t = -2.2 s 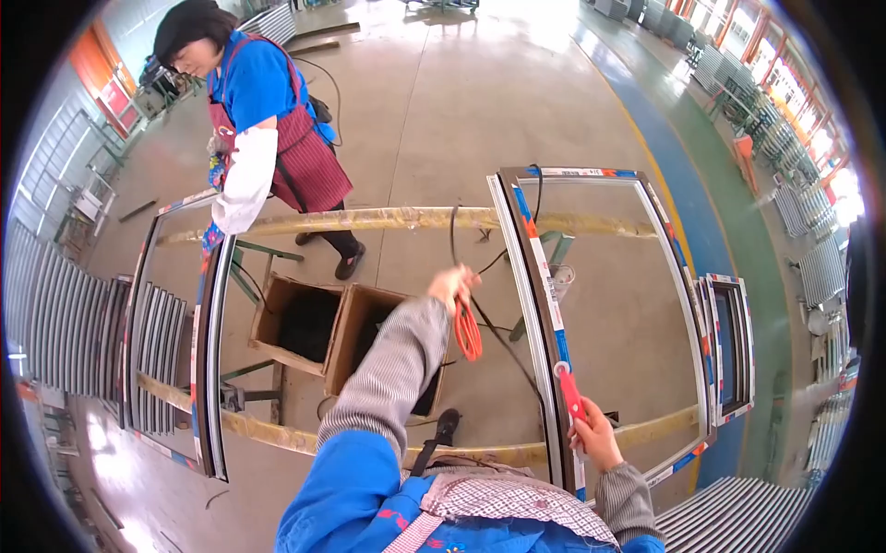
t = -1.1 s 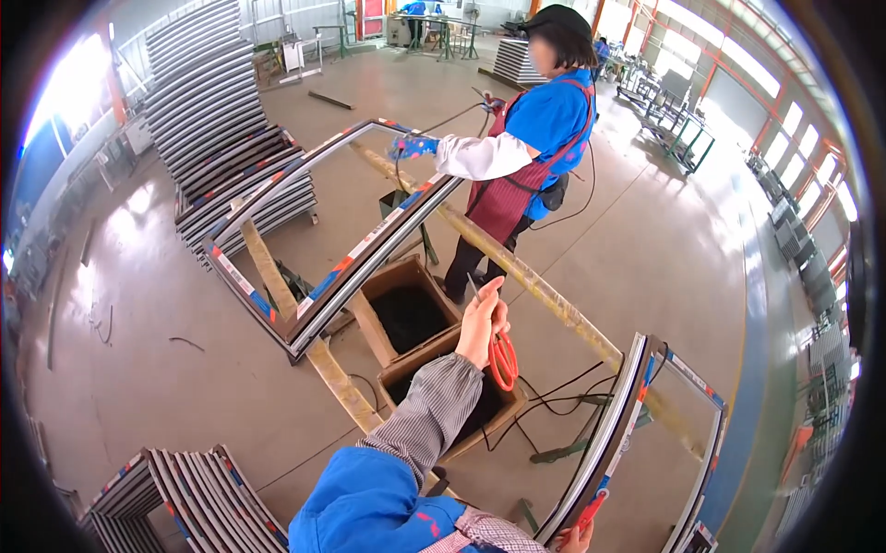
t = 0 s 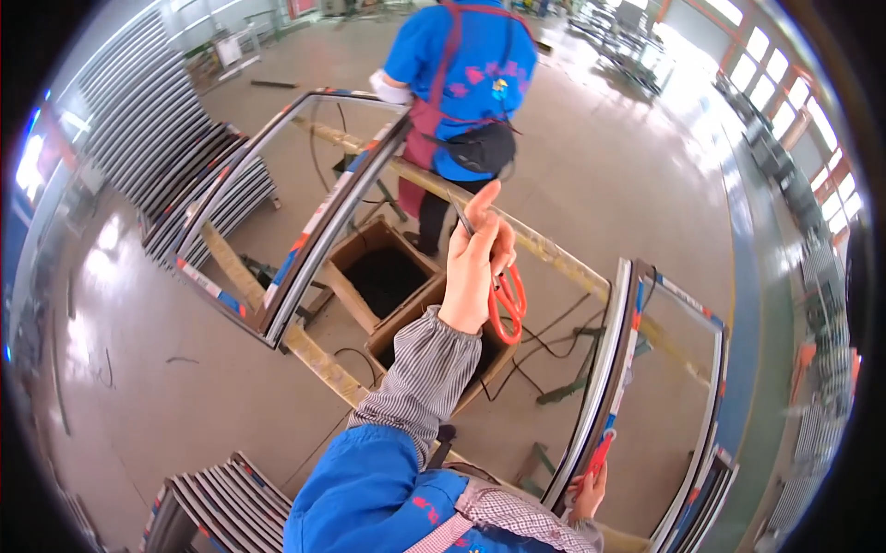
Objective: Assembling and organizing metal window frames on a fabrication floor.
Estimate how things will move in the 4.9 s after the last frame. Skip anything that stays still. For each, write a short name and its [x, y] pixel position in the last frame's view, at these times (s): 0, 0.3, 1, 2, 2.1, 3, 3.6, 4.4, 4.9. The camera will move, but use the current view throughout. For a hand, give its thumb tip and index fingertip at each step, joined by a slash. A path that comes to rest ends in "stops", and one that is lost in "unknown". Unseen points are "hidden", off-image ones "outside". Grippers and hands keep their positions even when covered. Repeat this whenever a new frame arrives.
orange-handled scissors: [500, 286] [523, 401] [560, 403] [609, 231] [639, 226] [618, 242] [609, 265] [481, 519] [451, 539]
red seal roller tool: [599, 456] [572, 482] [563, 488] [609, 339] [634, 306] [632, 263] [529, 552] outside outside
long black rubber seal strip: [543, 346] [543, 346] [585, 349] [624, 233] [638, 251] [621, 242] [570, 293] stops
left hand: [492, 215]/[499, 188] [551, 360]/[558, 364] [590, 398]/[581, 396] [632, 207]/[627, 212] [651, 225]/[646, 223] [625, 243]/[624, 246] [629, 242]/[635, 241] [516, 514]/[505, 513] [493, 529]/[488, 526]
right hand: [591, 472]/[604, 459] [573, 503]/[581, 482] [565, 512]/[572, 488] [616, 358]/[616, 343] [641, 320]/[641, 308] [638, 271]/[638, 265] outside/[532, 548] outside outside

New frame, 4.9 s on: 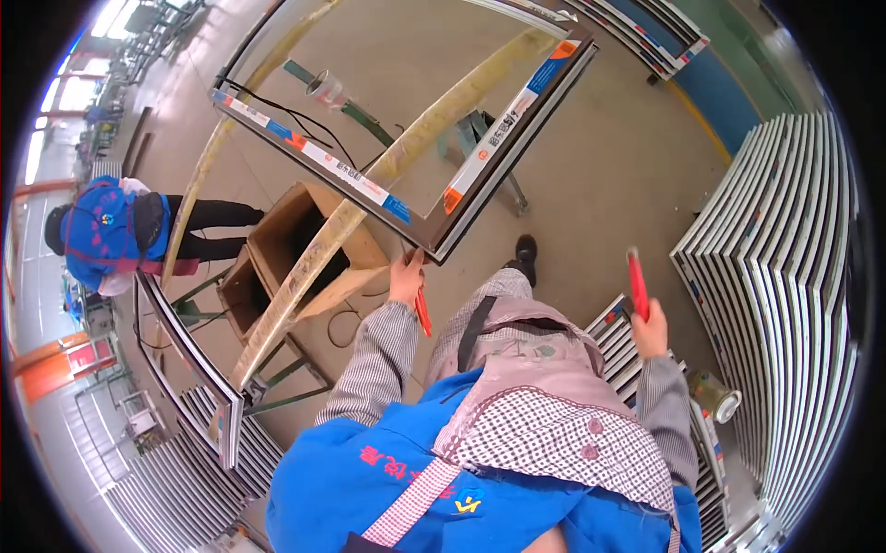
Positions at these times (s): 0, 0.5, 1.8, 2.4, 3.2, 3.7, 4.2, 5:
orange-handled scissors: [419, 301] [392, 328] [489, 61] outside [270, 11] [256, 70] [256, 84] [253, 46]
red seal roller tool: [638, 285] [684, 210] outside outside [258, 8] [206, 53] [188, 113] [211, 155]
left hand: [418, 250]/[422, 253] [374, 292]/[370, 299] [482, 35]/[461, 49] outside [245, 27]/[244, 31] [239, 88]/[244, 87] [254, 91]/[254, 95] [273, 34]/[280, 32]
right hand: [636, 315]/[639, 311] [678, 230]/[678, 228] outside outside outside [209, 53]/[216, 49] [190, 110]/[195, 110] [209, 170]/[209, 172]

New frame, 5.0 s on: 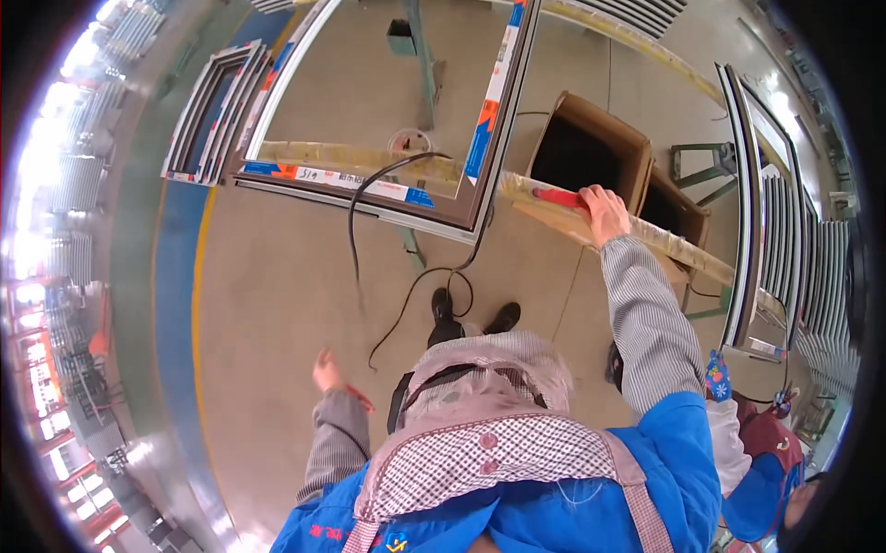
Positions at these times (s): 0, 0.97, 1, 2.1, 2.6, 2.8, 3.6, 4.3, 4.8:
orange-handled scissors: [352, 391] [444, 315] [443, 317] [449, 304] [465, 308] [491, 320] [511, 305] [503, 309] [488, 304]
left hand: [326, 355]/[323, 348] [456, 258]/[460, 264] [449, 255]/[458, 257] [479, 276]/[485, 270] [480, 271]/[482, 269] [481, 270]/[483, 265] [485, 262]/[486, 255] [466, 282]/[477, 275] [470, 255]/[476, 252]
right hand: [580, 209]/[584, 195] [478, 282]/[479, 277] [470, 300]/[475, 291] [472, 286]/[434, 309] [483, 287]/[453, 314] [499, 300]/[493, 331] [502, 297]/[509, 326] [505, 315]/[520, 307] [489, 230]/[497, 239]

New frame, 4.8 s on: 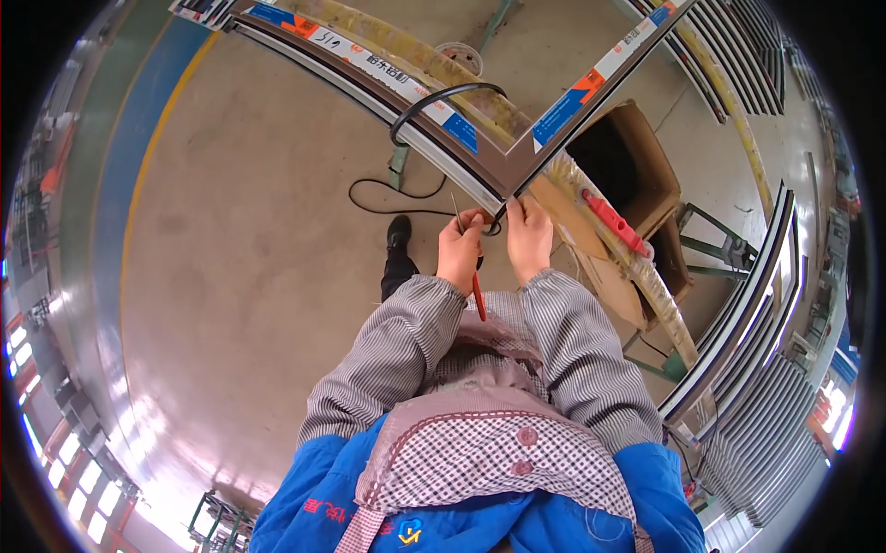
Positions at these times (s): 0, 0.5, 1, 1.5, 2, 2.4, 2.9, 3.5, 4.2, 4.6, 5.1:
orange-handled scissors: [473, 279] [486, 273] [409, 217] [405, 194] [378, 200] [385, 244] [356, 204] [359, 202] [374, 275] [432, 309] [482, 326]
long black rubber seal strip: [429, 212] [430, 213] [469, 228] [456, 209] [437, 189] [414, 175] [366, 123] [367, 123] [376, 158] [398, 178] [418, 291]
left hand: [478, 215]/[485, 215] [497, 205]/[494, 213] [462, 212]/[459, 200] [457, 195]/[458, 180] [426, 195]/[431, 175] [420, 190]/[445, 163] [344, 120]/[369, 100] [344, 119]/[366, 98] [356, 122]/[359, 113] [366, 142]/[365, 150] [418, 260]/[429, 278]
right hand: [513, 200]/[516, 213] [520, 207]/[516, 221] [484, 250]/[481, 256] [483, 201]/[482, 217] [440, 217]/[445, 215] [360, 239]/[366, 245] [344, 194]/[348, 217] [350, 192]/[350, 217] [361, 279]/[376, 284] [420, 314]/[436, 316] [468, 331]/[473, 320]

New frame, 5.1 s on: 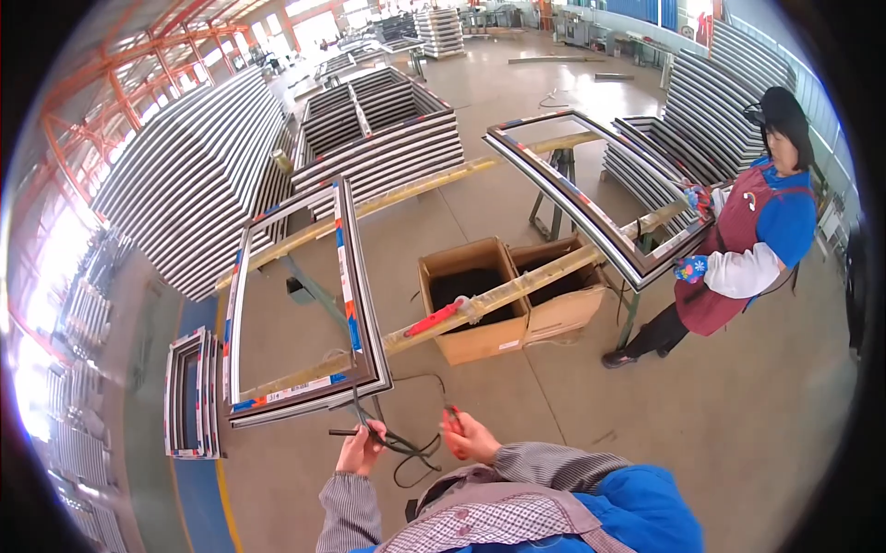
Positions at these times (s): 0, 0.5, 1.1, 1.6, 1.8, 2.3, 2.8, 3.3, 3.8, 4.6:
orange-handled scissors: [453, 426] [490, 433] [588, 436] [559, 423] [533, 413] [454, 369] [424, 431] [445, 404] [539, 410] [508, 396]
long black rubber seal strip: [395, 442] [399, 439] [464, 436] [390, 447] [389, 479] outside [398, 496] [469, 500] [279, 400] hidden
left hand: [362, 424]/[379, 428] [270, 394]/[279, 398] [240, 391]/[243, 385] [276, 383]/[281, 371] [313, 374]/[322, 368] [426, 403]/[436, 394] [399, 407]/[404, 393] [437, 430]/[435, 427] [271, 362]/[277, 361] unknown
right hand: [446, 435]/[449, 430] [493, 444]/[494, 430] [584, 441]/[596, 433] [550, 430]/[558, 430] [522, 424]/[529, 422] [443, 385]/[449, 395] [419, 443]/[411, 425] [432, 413]/[429, 402] [527, 417]/[529, 417] [477, 395]/[481, 397]

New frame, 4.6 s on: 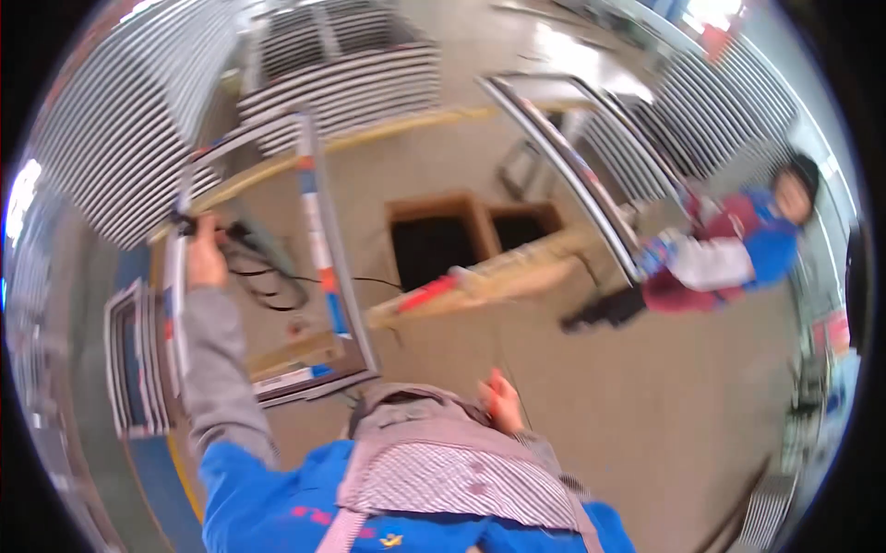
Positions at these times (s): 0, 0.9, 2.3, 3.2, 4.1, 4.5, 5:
orange-handled scissors: [496, 383] [479, 385] [453, 373] [395, 378] [347, 356] stops
long black rubber seal strip: hidden [230, 274] [280, 326] stops
right hand: [463, 383]/[466, 385] [467, 393]/[471, 395] [441, 383]/[451, 385] [383, 390]/[391, 382] [604, 345]/[596, 343] [606, 350]/[599, 348] [653, 479]/[689, 389]

